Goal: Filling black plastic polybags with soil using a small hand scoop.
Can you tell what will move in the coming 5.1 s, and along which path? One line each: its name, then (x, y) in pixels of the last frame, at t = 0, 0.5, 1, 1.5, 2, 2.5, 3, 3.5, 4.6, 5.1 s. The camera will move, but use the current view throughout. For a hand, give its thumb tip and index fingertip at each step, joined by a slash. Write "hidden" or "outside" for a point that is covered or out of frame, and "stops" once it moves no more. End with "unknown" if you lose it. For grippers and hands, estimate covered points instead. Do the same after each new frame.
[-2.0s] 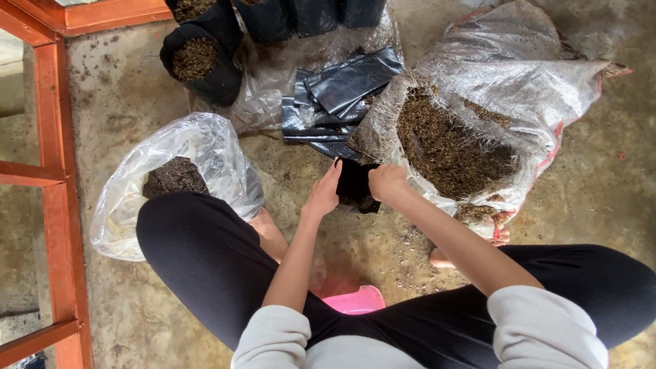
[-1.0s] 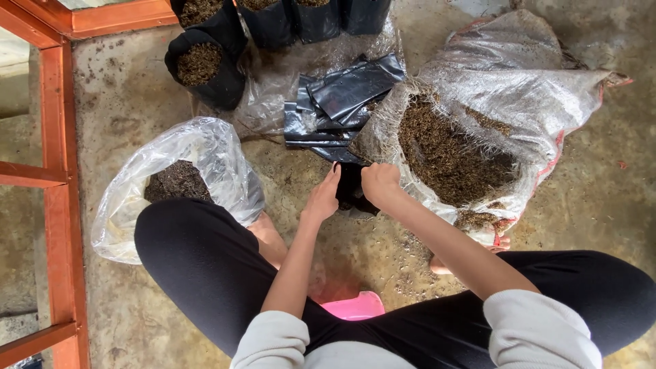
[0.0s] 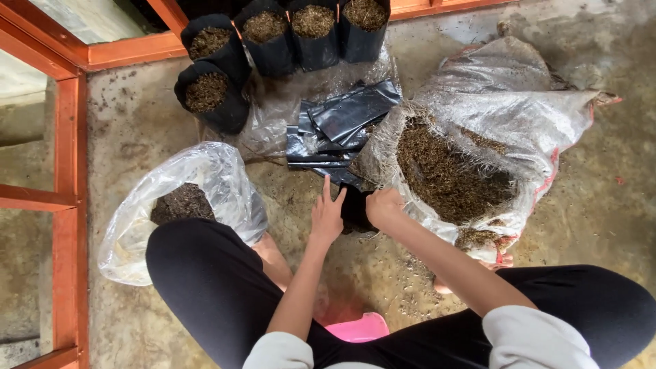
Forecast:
small blue hand scoop: hidden hidden hidden (429, 142) (469, 200) (449, 207) (412, 190) (426, 187) (425, 203) (426, 196)
left hand: (335, 219)/(344, 190) (339, 218)/(342, 190) (339, 218)/(341, 185) (343, 217)/(347, 185) (338, 210)/(348, 198) (338, 205)/(349, 190) (335, 206)/(344, 191) (335, 206)/(343, 192) (335, 201)/(341, 186) (333, 197)/(342, 185)
right hand: (386, 200)/(377, 215) (375, 212)/(377, 218) (390, 208)/(392, 210) (465, 164)/(470, 150) (503, 197)/(511, 199) (491, 218)/(489, 222) (431, 212)/(431, 208) (452, 215)/(450, 212) (441, 216)/(455, 226) (443, 208)/(455, 220)

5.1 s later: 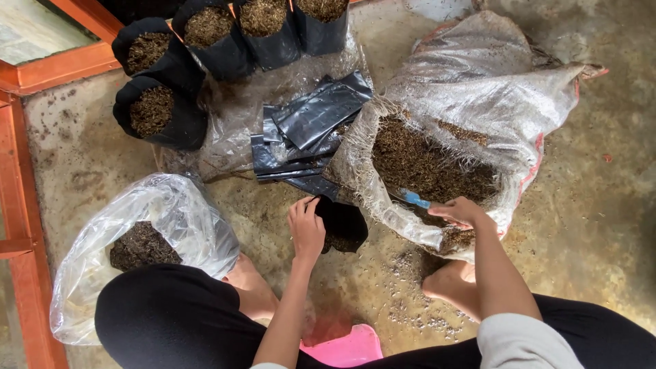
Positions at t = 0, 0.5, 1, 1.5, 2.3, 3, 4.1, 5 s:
small blue hand scoop: (412, 198) (403, 173) (403, 155) (404, 167) (438, 172) (447, 177) (369, 222) (349, 224)
left hand: (310, 216)/(319, 201) (311, 215)/(320, 203) (315, 215)/(323, 202) (311, 218)/(318, 207) (313, 226)/(317, 209) (311, 251)/(326, 205) (315, 252)/(315, 203) (321, 248)/(315, 210)
right hand: (431, 210)/(444, 221) (409, 186)/(425, 190) (403, 168)/(419, 172) (404, 181)/(420, 186) (442, 187)/(462, 189) (450, 193)/(469, 192) (397, 230)/(406, 217) (371, 228)/(373, 238)

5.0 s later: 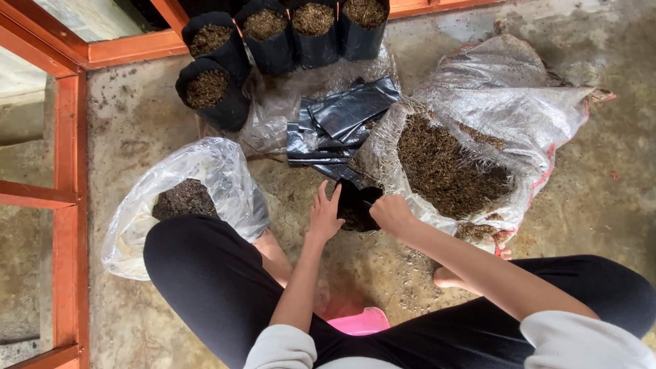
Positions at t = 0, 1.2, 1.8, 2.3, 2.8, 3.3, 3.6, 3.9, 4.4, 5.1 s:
small blue hand scoop: (368, 204) hidden hidden hidden (351, 199) (357, 200) (361, 201) (365, 201) hidden hidden
left hand: (342, 221)/(340, 185) (334, 216)/(340, 182) (339, 215)/(340, 180) (334, 213)/(338, 180) (332, 212)/(340, 180) (333, 214)/(340, 181) (335, 212)/(342, 180) stops
right hand: (388, 210)/(389, 218) (382, 202)/(381, 209) (377, 192)/(382, 203) (380, 193)/(387, 201) (367, 202)/(375, 211) (376, 190)/(380, 201) (375, 188)/(378, 200) (374, 189)/(380, 191) (369, 190)/(379, 195) (358, 198)/(367, 201)

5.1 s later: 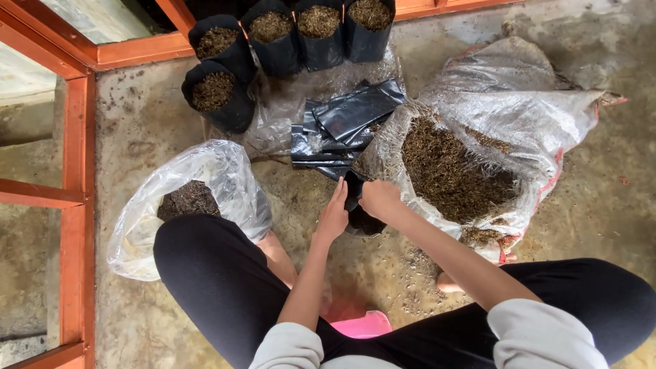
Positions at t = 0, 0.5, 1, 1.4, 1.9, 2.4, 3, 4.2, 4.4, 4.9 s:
right hand: (363, 202)/(372, 205) (372, 197)/(381, 202) (369, 197)/(378, 201) (379, 191)/(384, 196) (380, 200)/(375, 208) (378, 202)/(377, 210) (373, 204)/(378, 211) (374, 200)/(376, 207) (368, 208)/(367, 214) (395, 211)/(390, 217)

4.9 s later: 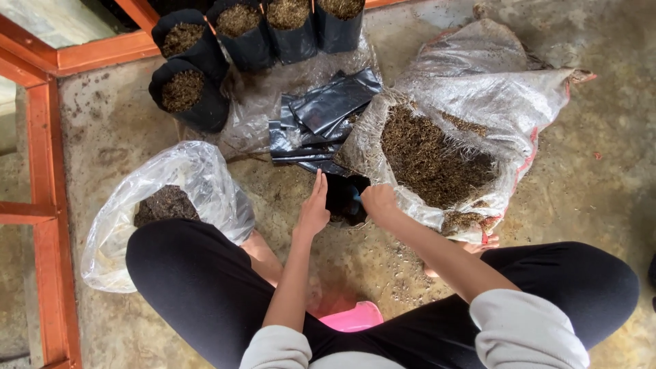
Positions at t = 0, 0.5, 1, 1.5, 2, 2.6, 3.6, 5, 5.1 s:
small blue hand scoop: (356, 198) (380, 183) (439, 163) (444, 168) (428, 160) (401, 153) (411, 151) (373, 198) (366, 196)
left hand: (320, 213)/(326, 175) (322, 208)/(327, 173) (325, 200)/(329, 179) (327, 191)/(327, 177) (329, 186)/(331, 176) (327, 189)/(330, 180) (336, 189)/(340, 177) (321, 212)/(328, 179) (321, 217)/(330, 181)
right hand: (379, 201)/(374, 208) (415, 194)/(423, 189) (441, 190)/(460, 195) (432, 195)/(445, 200) (420, 189)/(429, 197) (405, 182)/(418, 179) (409, 181)/(418, 178) (413, 208)/(411, 198) (401, 207)/(401, 198)

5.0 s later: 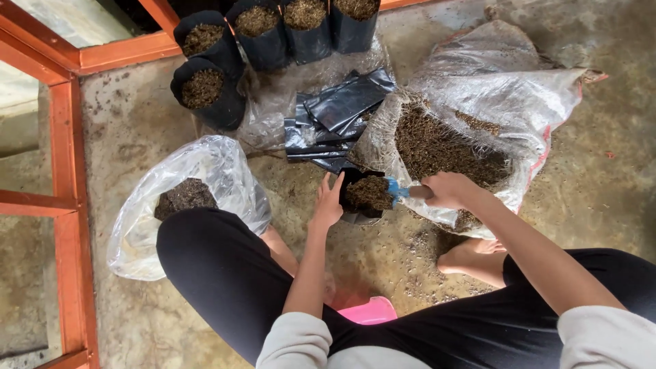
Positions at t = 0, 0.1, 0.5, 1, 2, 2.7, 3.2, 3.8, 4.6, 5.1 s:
small blue hand scoop: (388, 192) (381, 190) (369, 185) (365, 184) hidden hidden hidden hidden hidden hidden
right hand: (429, 201)/(426, 192) (417, 200)/(416, 192) (384, 186)/(395, 192) (385, 193)/(384, 197) (373, 195)/(376, 206) (374, 187)/(379, 197) (381, 191)/(384, 200) (376, 190)/(382, 199) (383, 183)/(388, 191) (376, 190)/(382, 198)

